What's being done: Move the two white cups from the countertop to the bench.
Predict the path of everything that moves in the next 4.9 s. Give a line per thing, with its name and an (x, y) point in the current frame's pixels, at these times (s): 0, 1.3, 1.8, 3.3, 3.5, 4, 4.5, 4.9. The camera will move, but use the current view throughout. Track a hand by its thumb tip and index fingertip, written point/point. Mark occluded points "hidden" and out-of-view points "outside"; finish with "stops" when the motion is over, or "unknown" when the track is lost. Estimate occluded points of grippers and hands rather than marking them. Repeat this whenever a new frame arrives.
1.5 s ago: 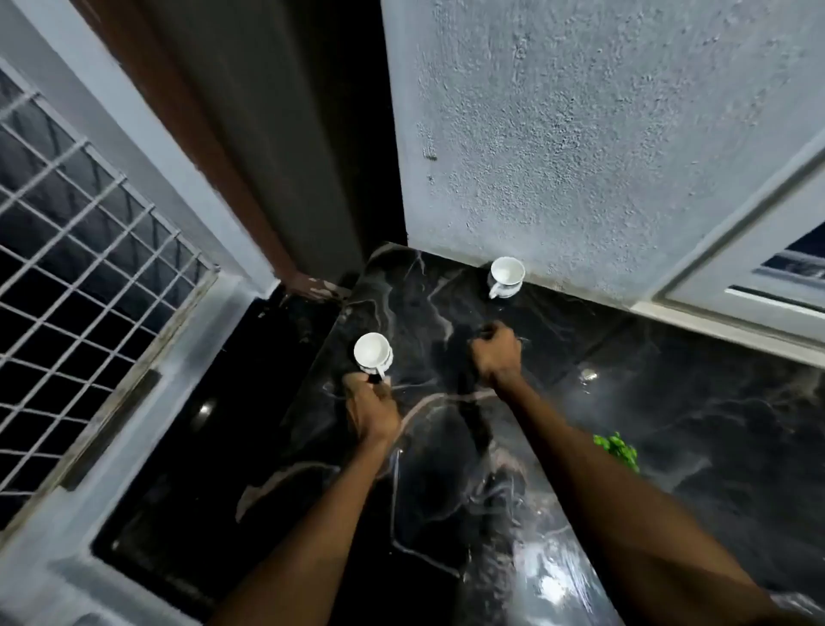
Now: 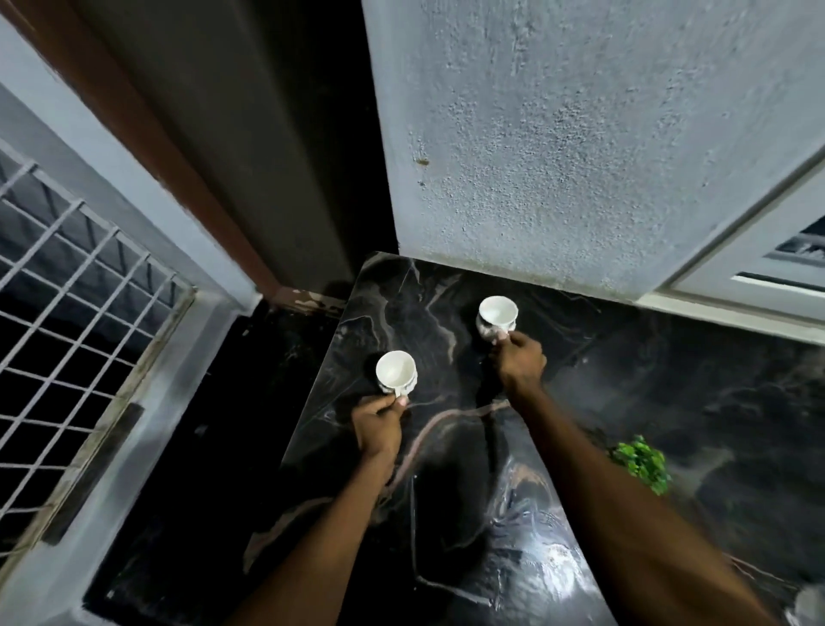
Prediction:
white cup: (396, 372) outside outside outside stops
white cup: (498, 316) outside outside outside stops
left hand: (403, 405)/(397, 399) outside outside outside/(822, 525) outside outside outside outside
right hand: (500, 332)/(494, 338) outside outside outside outside outside outside outside

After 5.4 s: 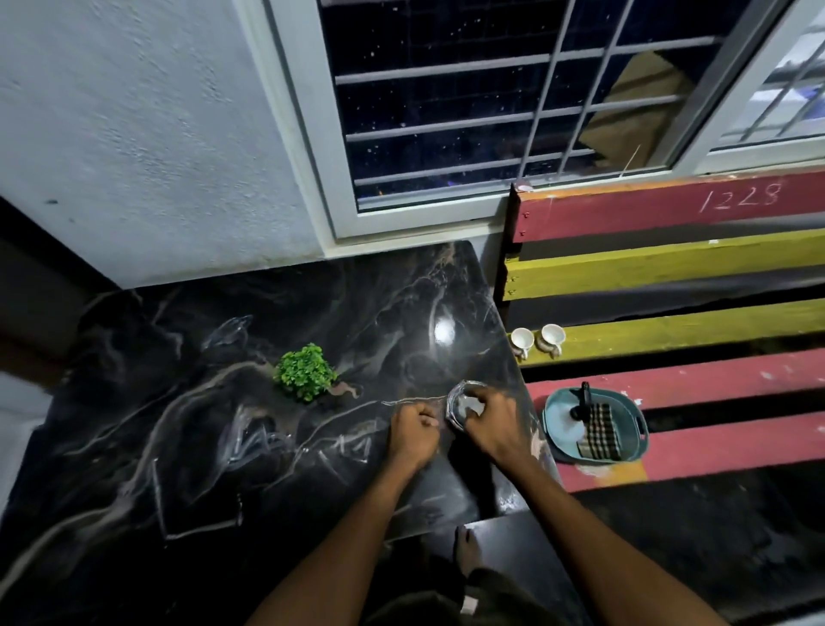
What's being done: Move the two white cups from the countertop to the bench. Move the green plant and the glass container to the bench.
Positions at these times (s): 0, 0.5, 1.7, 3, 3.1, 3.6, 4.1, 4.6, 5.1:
small green plant: (305, 372) (305, 372) (315, 365) (562, 300) (582, 302) (598, 327) (600, 325) (595, 327) (593, 329)
clear glass container: (465, 404) (466, 403) (463, 408) (611, 328) (628, 323) (636, 327) (623, 329) stops
left hand: (424, 426)/(439, 423) (389, 433)/(402, 423) (322, 387)/(302, 369) (577, 321)/(547, 302) (596, 320)/(565, 302) (608, 341)/(587, 330) (601, 338)/(589, 325) (593, 341)/(583, 326) (593, 344)/(579, 327)
right hand: (470, 415)/(462, 404) (462, 424)/(453, 404) (438, 435)/(477, 387) (607, 343)/(623, 304) (623, 339)/(638, 303) (633, 343)/(642, 312) (620, 347)/(629, 314) (616, 347)/(623, 316) (615, 349)/(621, 318)

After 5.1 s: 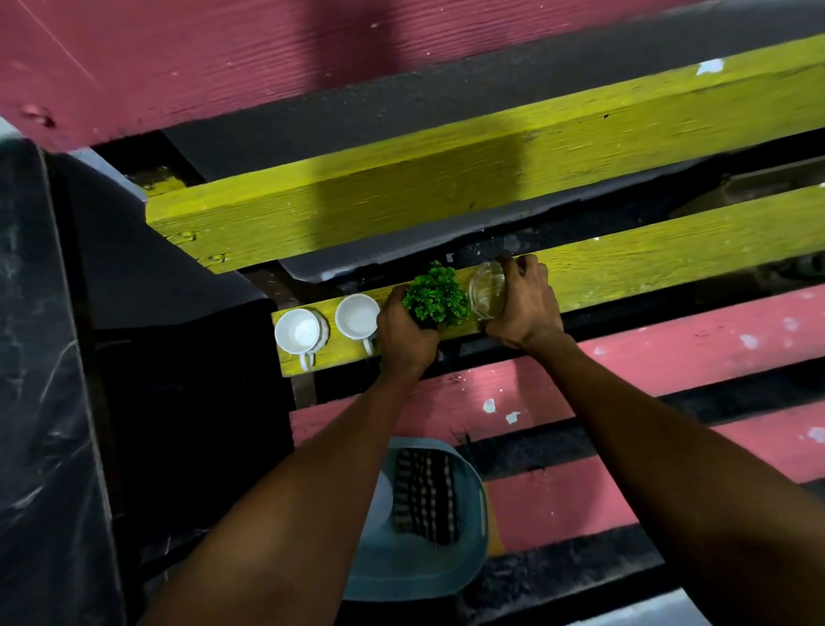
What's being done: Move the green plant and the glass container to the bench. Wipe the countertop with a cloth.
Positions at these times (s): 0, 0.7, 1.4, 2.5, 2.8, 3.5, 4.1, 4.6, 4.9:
white spray bottle with black nozzle: (380, 502) (380, 502) (380, 502) (357, 509) (344, 530) outside outside hidden hidden
checkered cloth: (425, 496) (425, 496) (425, 496) (416, 488) (410, 514) outside outside outside outside
left hand: (438, 325)/(418, 290) (429, 346)/(395, 301) (295, 534)/(308, 484) (379, 519)/(350, 465) (355, 514)/(340, 493) outside unknown
right hand: (480, 329)/(501, 261) (488, 349)/(514, 278) (426, 537)/(422, 494) (413, 505)/(436, 488) (422, 530)/(414, 510) outside unknown

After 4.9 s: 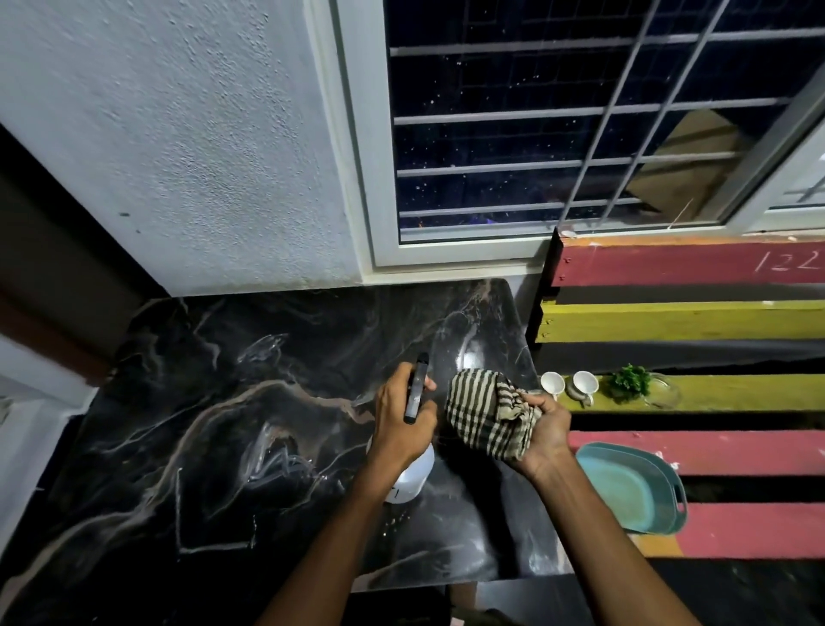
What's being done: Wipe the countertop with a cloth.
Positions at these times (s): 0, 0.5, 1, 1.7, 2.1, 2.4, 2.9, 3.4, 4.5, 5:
white spray bottle with black nozzle: (411, 447) (444, 441) (430, 449) (384, 481) (385, 504) (380, 517) (363, 538) (365, 560) (363, 589) outside
checkered cloth: (491, 413) (548, 386) (544, 391) (552, 413) (573, 455) (580, 456) (481, 465) (490, 444) (544, 492) (524, 473)
left hand: (425, 403)/(428, 389) (458, 389)/(468, 391) (452, 390)/(452, 401) (438, 450)/(445, 462) (449, 482)/(452, 489) (436, 486)/(442, 497) (403, 490)/(416, 485) (402, 508)/(414, 506) (400, 532)/(413, 530) (359, 567)/(371, 565)
right hand: (519, 396)/(493, 387) (572, 376)/(560, 366) (566, 382)/(564, 377) (574, 409)/(567, 394) (594, 451)/(575, 431) (584, 459)/(583, 463) (442, 475)/(458, 442) (456, 449)/(471, 417) (520, 510)/(523, 470) (497, 481)/(511, 442)

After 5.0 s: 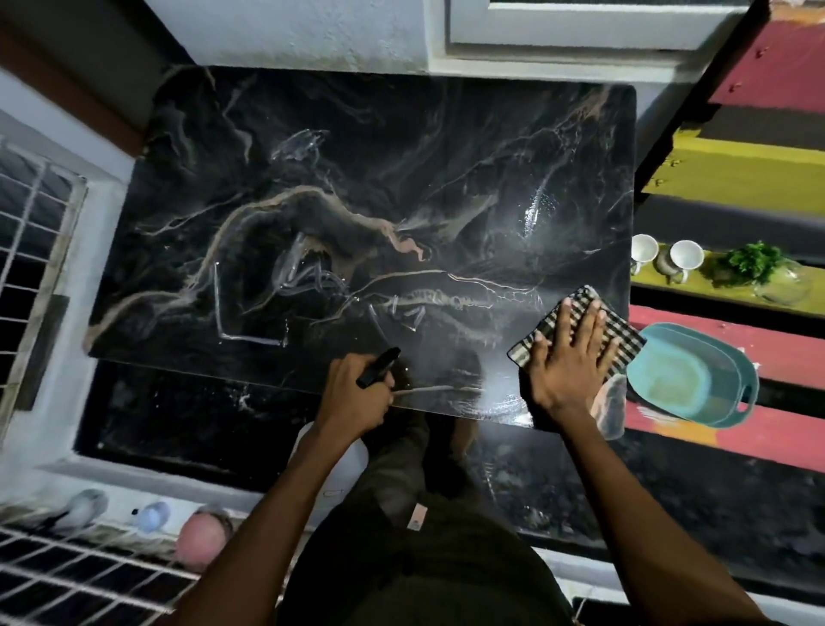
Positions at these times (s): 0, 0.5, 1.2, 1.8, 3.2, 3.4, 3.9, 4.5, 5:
white spray bottle with black nozzle: (340, 439) (313, 436) (252, 397) (246, 401) (178, 429) (170, 436) (171, 431) (163, 422) (170, 448)
checkered cloth: (577, 338) (575, 338) (379, 307) (413, 283) (371, 284) (284, 304) (339, 244) (333, 237) (261, 259)
left hand: (379, 386)/(390, 388) (356, 381)/(361, 391) (284, 350)/(294, 339) (284, 355)/(291, 348) (210, 383)/(220, 384) (200, 387)/(209, 387) (202, 383)/(207, 381) (191, 371)/(199, 371) (194, 398)/(190, 392)
right hand: (543, 340)/(572, 304) (543, 337)/(572, 305) (344, 323)/(358, 284) (373, 291)/(399, 259) (334, 292)/(363, 259) (243, 329)/(261, 290) (301, 252)/(330, 222) (301, 256)/(325, 222) (264, 278)/(256, 263)

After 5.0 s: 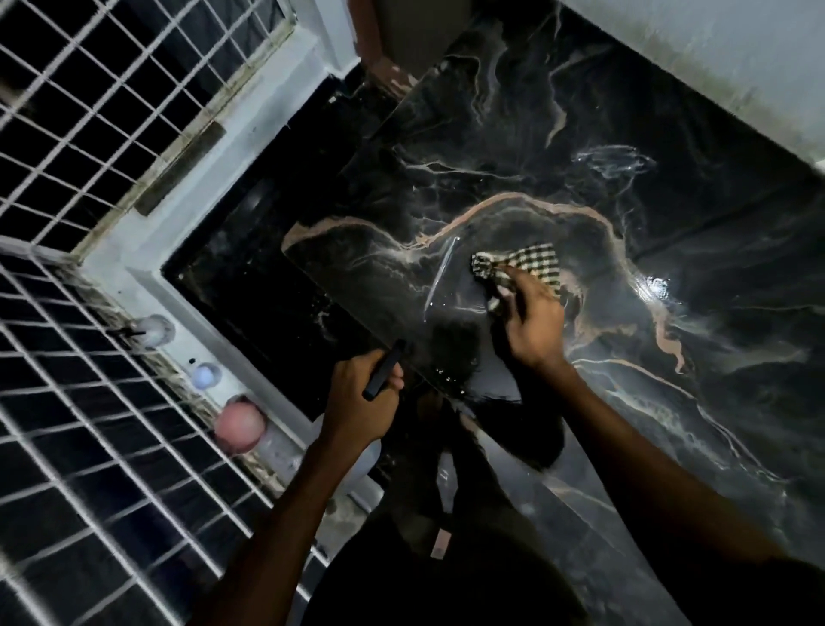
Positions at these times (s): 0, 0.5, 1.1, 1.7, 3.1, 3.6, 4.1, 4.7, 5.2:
white spray bottle with black nozzle: (355, 426) (359, 432) (354, 444) (329, 463) (317, 364) (229, 306) (230, 295) (224, 270) (242, 234)
checkered cloth: (518, 272) (450, 213) (425, 384) (475, 336) (526, 302) (375, 240) (451, 235) (491, 192) (436, 228)
left hand: (389, 380)/(398, 382) (385, 381)/(392, 381) (378, 382)/(382, 384) (358, 405)/(366, 405) (358, 311)/(363, 315) (270, 261)/(278, 262) (273, 254)/(279, 249) (271, 233)/(276, 230) (297, 198)/(304, 195)
right hand: (511, 294)/(508, 271) (444, 233)/(434, 218) (415, 401)/(407, 390) (500, 318)/(499, 318) (503, 315)/(527, 281) (349, 241)/(369, 205) (423, 227)/(460, 203) (463, 193)/(500, 172) (415, 245)/(426, 207)

